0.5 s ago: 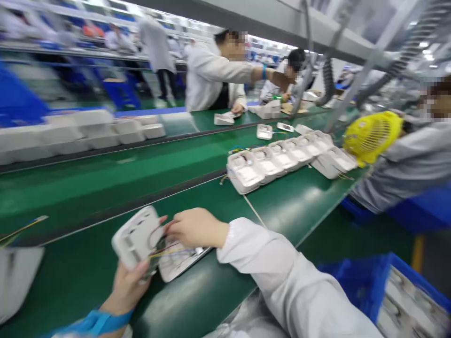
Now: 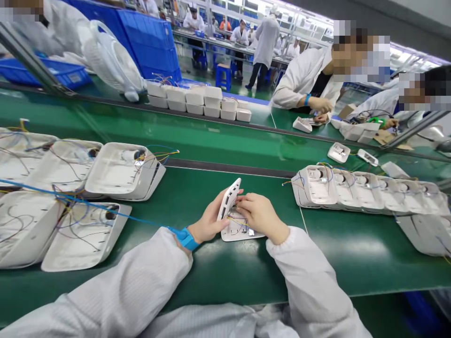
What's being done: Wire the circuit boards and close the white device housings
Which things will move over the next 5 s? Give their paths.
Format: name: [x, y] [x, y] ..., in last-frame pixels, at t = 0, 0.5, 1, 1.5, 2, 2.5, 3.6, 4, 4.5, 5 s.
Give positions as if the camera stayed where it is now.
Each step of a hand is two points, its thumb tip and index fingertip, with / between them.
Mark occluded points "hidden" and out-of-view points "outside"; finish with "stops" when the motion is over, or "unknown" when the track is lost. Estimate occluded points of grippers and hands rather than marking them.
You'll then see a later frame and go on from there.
white display cover with circuit board: [229, 199] [232, 203] [231, 203] [235, 205] [232, 201] [234, 204] [248, 218] [241, 206] stops
left hand: [230, 221]/[237, 189] [232, 224]/[239, 192] [234, 224]/[236, 189] [238, 227]/[241, 191] [235, 224]/[236, 189] [237, 225]/[239, 189] [244, 238]/[257, 204] [243, 228]/[242, 193] stops
right hand: [237, 208]/[236, 210] [237, 209]/[238, 213] [238, 207]/[239, 210] [238, 208]/[239, 211] [247, 206]/[245, 202] [247, 222]/[243, 221] [252, 210]/[249, 210] [248, 215]/[248, 216] stops

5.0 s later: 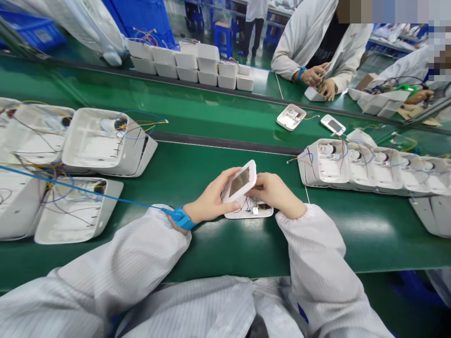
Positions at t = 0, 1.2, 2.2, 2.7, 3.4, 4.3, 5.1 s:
white display cover with circuit board: [240, 182] [234, 181] [277, 198] [275, 205] [273, 209] [253, 204] [240, 192]
white housing base with wires: [291, 117] [291, 117] [291, 117] [291, 117] [214, 118] [211, 150] [211, 150]
left hand: [241, 206]/[241, 169] [238, 202]/[240, 169] [251, 225]/[256, 188] [249, 226]/[254, 190] [245, 225]/[251, 190] [224, 223]/[238, 178] [220, 212]/[238, 175]
right hand: [246, 192]/[245, 194] [247, 193]/[246, 193] [258, 197]/[250, 187] [249, 145]/[252, 140] [234, 140]/[238, 141] [260, 129]/[264, 121] [257, 126]/[256, 125]

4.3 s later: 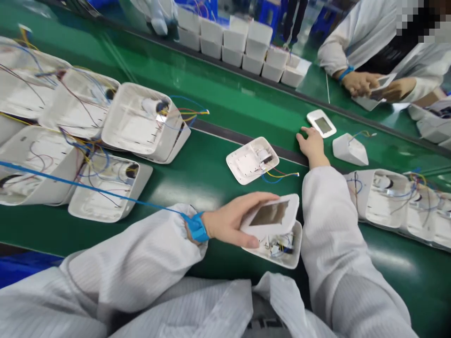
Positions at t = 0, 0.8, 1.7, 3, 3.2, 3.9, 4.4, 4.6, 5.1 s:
white display cover with circuit board: [271, 215] [260, 198] [242, 174] [406, 149] [406, 149] [406, 149] [406, 149] [406, 149] hidden
white housing base with wires: [275, 244] [275, 244] [277, 193] [381, 145] [381, 145] [381, 145] [381, 145] [381, 145] hidden
white housing base with wires: [252, 161] [252, 161] [252, 161] [242, 160] [244, 160] [266, 226] stops
white display cover with circuit board: [321, 123] [321, 123] [321, 123] [321, 123] [321, 123] [285, 119] [258, 117] [247, 116] [263, 165]
white housing base with wires: [350, 149] [350, 149] [350, 149] [350, 149] [304, 128] [307, 131] [319, 131] [310, 158] [319, 190]
left hand: [259, 254]/[279, 201] [260, 242]/[278, 196] [256, 205]/[266, 172] [239, 169]/[240, 154] [241, 174]/[241, 158] unknown
right hand: [298, 137]/[304, 129] [297, 135]/[295, 132] [290, 154]/[265, 158] [344, 118]/[344, 118] [291, 140]/[295, 132] [285, 140]/[290, 138] [291, 135]/[291, 139] [288, 157]/[287, 161] [315, 221]/[297, 207]

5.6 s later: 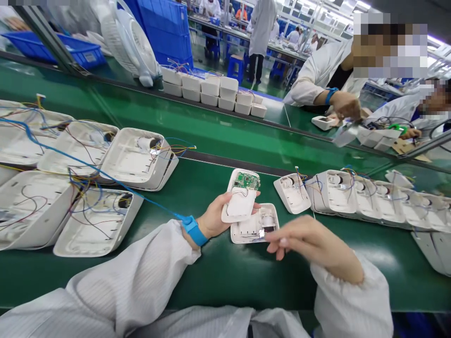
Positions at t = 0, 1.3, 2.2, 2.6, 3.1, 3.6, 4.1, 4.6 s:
white display cover with circuit board: [240, 195] [247, 207] [242, 207] [235, 210] [234, 201] [227, 197] [217, 202] [222, 205]
left hand: [232, 192]/[256, 193] [251, 213]/[255, 196] [250, 213]/[254, 202] [251, 213]/[253, 205] [241, 205]/[245, 184] [251, 214]/[250, 184] [242, 220]/[246, 195] [237, 226]/[245, 196]
right hand: [278, 238]/[261, 238] [255, 202]/[254, 209] [256, 201]/[262, 190] [258, 205]/[259, 185] [264, 202]/[261, 201] [259, 202]/[261, 188] [252, 218]/[252, 217] [246, 210]/[247, 210]

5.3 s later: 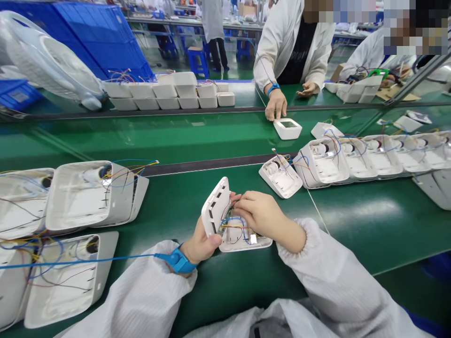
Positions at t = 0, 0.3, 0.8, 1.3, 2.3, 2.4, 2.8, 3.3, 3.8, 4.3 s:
white housing base with wires: [245, 233] [245, 233] [245, 233] [245, 233] [245, 233] [245, 233] [245, 233] [245, 233] [245, 225] [239, 210]
white display cover with circuit board: [216, 208] [220, 207] [230, 211] [223, 207] [224, 208] [227, 209] [240, 222] [251, 231] [244, 217] [239, 221]
left hand: [219, 235]/[230, 197] [223, 231]/[232, 198] [233, 231]/[234, 193] [229, 225]/[232, 195] [230, 227]/[229, 193] [233, 228]/[228, 191] [241, 238]/[245, 202] [246, 252]/[254, 209] [246, 230]/[245, 199] [231, 210]/[232, 206]
right hand: [234, 210]/[234, 210] [234, 211]/[235, 211] [236, 212]/[237, 210] [243, 208]/[243, 202] [237, 228]/[240, 226] [237, 222]/[240, 221] [245, 214]/[244, 213] [239, 199]/[236, 196] [239, 191]/[241, 182] [237, 201]/[238, 185]

